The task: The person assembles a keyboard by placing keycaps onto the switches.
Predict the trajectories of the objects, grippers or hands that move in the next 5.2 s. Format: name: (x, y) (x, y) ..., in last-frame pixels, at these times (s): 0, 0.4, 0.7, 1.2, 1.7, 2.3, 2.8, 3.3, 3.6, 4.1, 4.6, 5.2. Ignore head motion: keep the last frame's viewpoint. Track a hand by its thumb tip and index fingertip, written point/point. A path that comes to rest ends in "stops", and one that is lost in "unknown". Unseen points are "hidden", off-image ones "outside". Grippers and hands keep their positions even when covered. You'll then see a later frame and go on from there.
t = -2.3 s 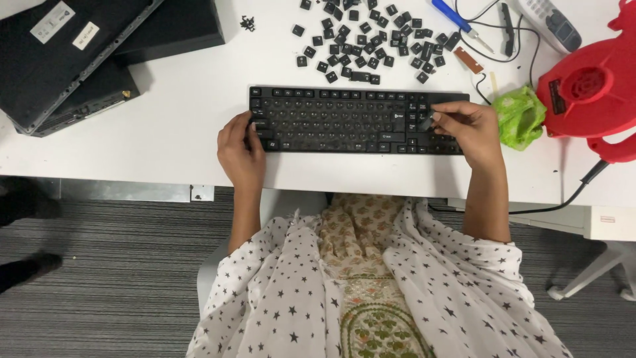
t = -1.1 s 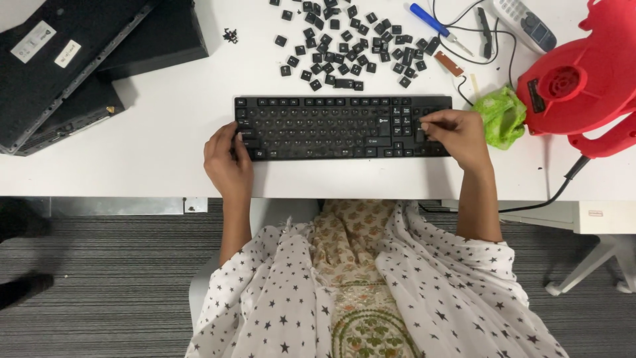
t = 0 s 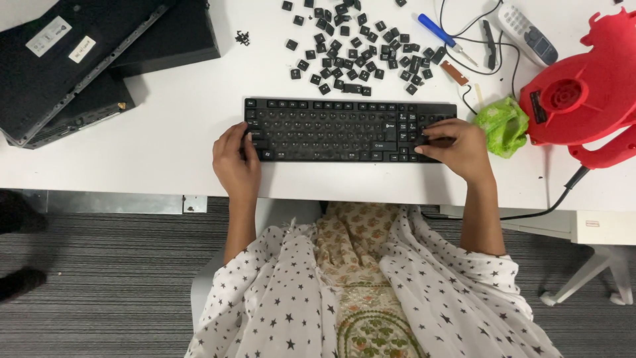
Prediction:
black keycap: (422, 140) (421, 140) (421, 136) (319, 129) (272, 131) (273, 128) (269, 121) (270, 123) (270, 124) (270, 125) hidden hidden
left hand: (247, 137)/(244, 125) (236, 141)/(237, 120) (231, 134)/(229, 118) (231, 140)/(228, 119) (237, 145)/(237, 118) (238, 144)/(238, 119) (239, 144)/(238, 118) (240, 145)/(238, 119) (239, 140)/(238, 120) (240, 144)/(239, 120) (240, 147)/(238, 121) (243, 152)/(243, 122)
right hand: (419, 149)/(424, 131) (421, 149)/(426, 130) (421, 145)/(426, 127) (319, 137)/(321, 119) (276, 139)/(272, 123) (277, 136)/(275, 128) (282, 133)/(270, 127) (293, 101)/(285, 88) (270, 134)/(269, 118) (272, 134)/(271, 119) (275, 124)/(274, 115) (351, 79)/(349, 70)

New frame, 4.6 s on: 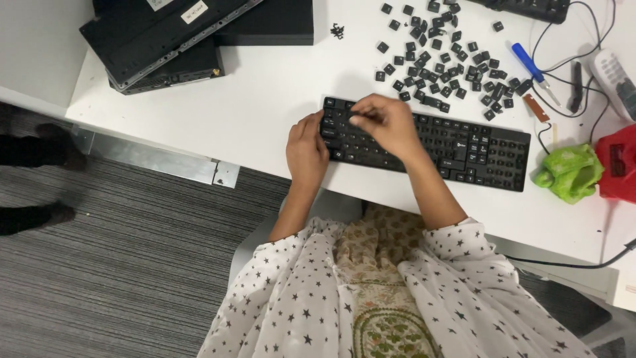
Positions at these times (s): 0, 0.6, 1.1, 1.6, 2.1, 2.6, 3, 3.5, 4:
black keycap: (404, 95) (404, 95) (404, 95) (404, 95) (405, 87) (399, 89) (398, 91) (404, 95) (417, 105)
right hand: (352, 121)/(353, 113) (432, 96)/(433, 88) (427, 102)/(430, 91) (411, 93)/(409, 82) (399, 94)/(400, 80) (401, 97)/(394, 86) (389, 96)/(402, 84) (395, 98)/(402, 86) (415, 114)/(423, 102)

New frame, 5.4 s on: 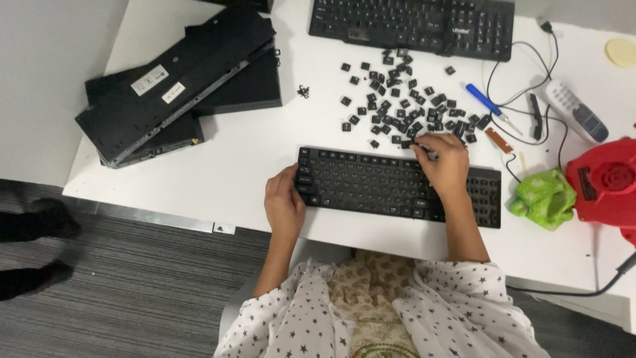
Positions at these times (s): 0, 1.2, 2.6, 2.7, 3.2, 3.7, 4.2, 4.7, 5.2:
left hand: (288, 191)/(294, 165) (290, 191)/(295, 169) (293, 149)/(295, 136) stops
right hand: (413, 146)/(418, 139) (386, 151)/(391, 144) (414, 137)/(414, 129) (425, 137)/(425, 129) (450, 135)/(449, 127) (430, 130)/(427, 123) (449, 119)/(450, 112) (451, 131)/(454, 121) (410, 108)/(417, 98)

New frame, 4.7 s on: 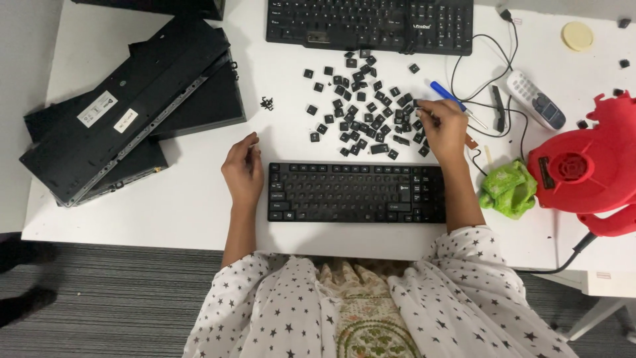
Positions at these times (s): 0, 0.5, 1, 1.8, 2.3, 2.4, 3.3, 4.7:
black keycap: hidden hidden hidden hidden hidden hidden (370, 115) (288, 167)
left hand: (254, 149)/(255, 134) (255, 147)/(255, 134) (255, 148)/(256, 135) (254, 151)/(256, 136) (253, 150)/(254, 137) (253, 150)/(254, 136) (269, 146)/(265, 133) (286, 152)/(277, 153)
right hand: (419, 112)/(422, 101) (377, 90)/(383, 79) (389, 110)/(386, 86) (463, 129)/(468, 118) (456, 138)/(459, 125) (458, 136)/(461, 126) (368, 117)/(371, 105) (291, 175)/(290, 171)

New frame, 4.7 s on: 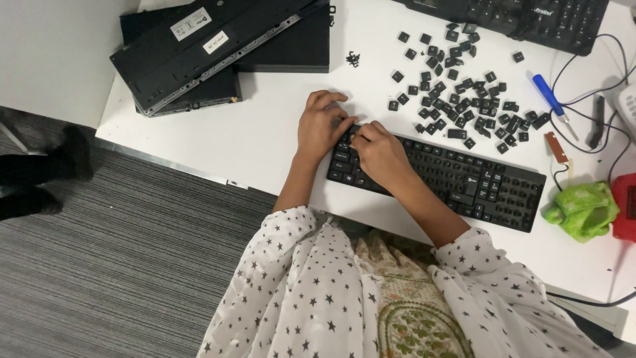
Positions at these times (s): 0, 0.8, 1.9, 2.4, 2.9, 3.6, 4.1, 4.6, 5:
black keycap: hidden hidden hidden hidden (456, 132) (368, 144) stops
right hand: (354, 146)/(355, 141) (394, 127)/(390, 121) (461, 112)/(463, 99) (461, 118)/(459, 106) (450, 135)/(450, 126) (366, 152)/(366, 141) stops

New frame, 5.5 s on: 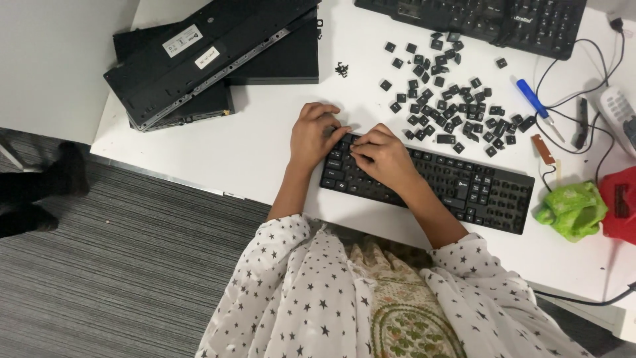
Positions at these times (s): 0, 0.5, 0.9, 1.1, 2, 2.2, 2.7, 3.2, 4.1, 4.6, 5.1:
black keycap: (353, 148) (353, 144) (357, 146) (357, 145) (364, 155) stops
left hand: (349, 130)/(338, 129) (348, 130)/(337, 128) (348, 130)/(338, 128) (348, 131)/(338, 128) (343, 124)/(337, 122) (341, 127)/(335, 126) (324, 122)/(328, 112) (324, 120)/(305, 92) (326, 120)/(309, 94) (364, 110)/(365, 91) (356, 96)/(357, 91)
right hand: (354, 154)/(352, 148) (360, 156)/(353, 150) (370, 169)/(355, 147) (369, 170)/(354, 148) (476, 157)/(482, 144) (488, 161)/(493, 148) (488, 162)/(493, 150) (505, 171)/(508, 160) (468, 145)/(472, 134) (483, 136)/(485, 125) (454, 94)/(454, 87)

